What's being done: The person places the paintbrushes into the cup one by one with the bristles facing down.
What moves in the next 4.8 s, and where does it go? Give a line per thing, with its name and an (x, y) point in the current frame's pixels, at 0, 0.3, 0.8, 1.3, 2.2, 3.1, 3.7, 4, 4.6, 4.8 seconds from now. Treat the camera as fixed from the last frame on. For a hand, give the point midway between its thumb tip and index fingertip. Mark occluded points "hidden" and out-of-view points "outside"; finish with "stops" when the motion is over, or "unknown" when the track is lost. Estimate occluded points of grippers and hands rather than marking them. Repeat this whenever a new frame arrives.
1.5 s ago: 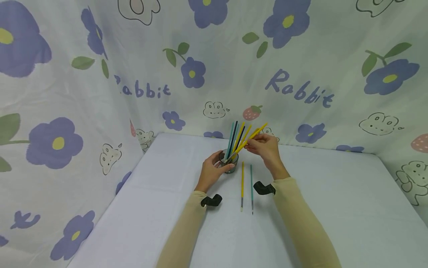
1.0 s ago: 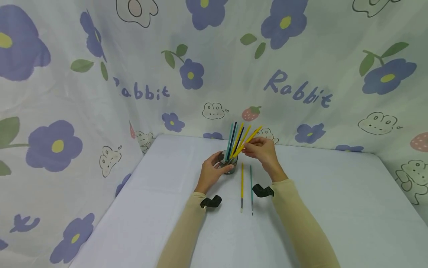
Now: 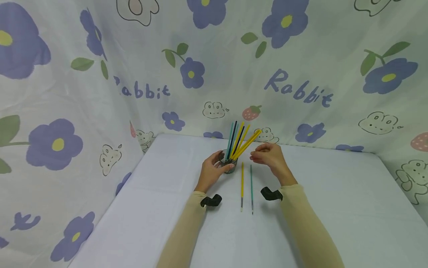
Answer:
thin teal paintbrush: (251, 189) (251, 189) (251, 189) (251, 189) (256, 189) (257, 186) (255, 174) (255, 171) (258, 161) (257, 158)
right hand: (247, 152) (252, 157) (256, 166) (251, 172) (248, 182) (250, 177) (253, 168) (253, 166) (257, 157) (256, 153)

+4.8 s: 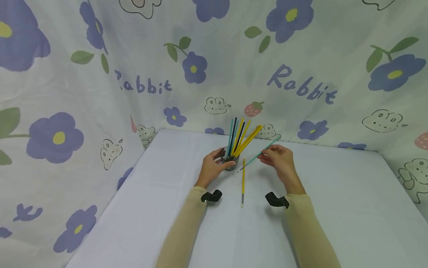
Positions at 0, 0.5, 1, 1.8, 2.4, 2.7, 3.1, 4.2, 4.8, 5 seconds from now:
thin teal paintbrush: (259, 155) (250, 144) (248, 142) (245, 144) (245, 146) (246, 150) stops
right hand: (258, 150) (251, 141) (246, 139) (239, 144) (240, 147) (243, 148) (247, 151) (243, 166) (237, 173) (238, 174)

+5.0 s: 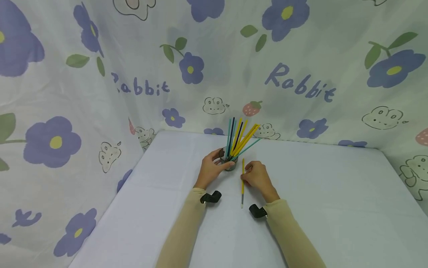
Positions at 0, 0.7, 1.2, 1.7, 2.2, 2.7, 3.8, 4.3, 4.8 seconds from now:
thin yellow paintbrush: (243, 183) (248, 185) (252, 184) (254, 183) (254, 176) (255, 169) (256, 156) (251, 147) (246, 145)
right hand: (237, 174) (240, 179) (243, 179) (245, 178) (249, 167) (253, 161) (255, 152) (249, 144) (243, 142)

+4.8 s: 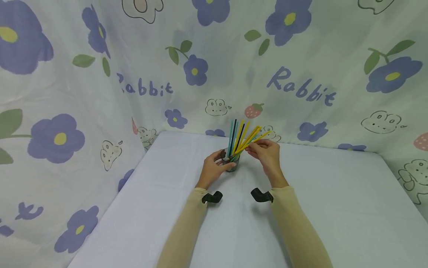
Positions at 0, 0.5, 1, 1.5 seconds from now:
right hand: (244, 143) (239, 147) (237, 151) (242, 158)

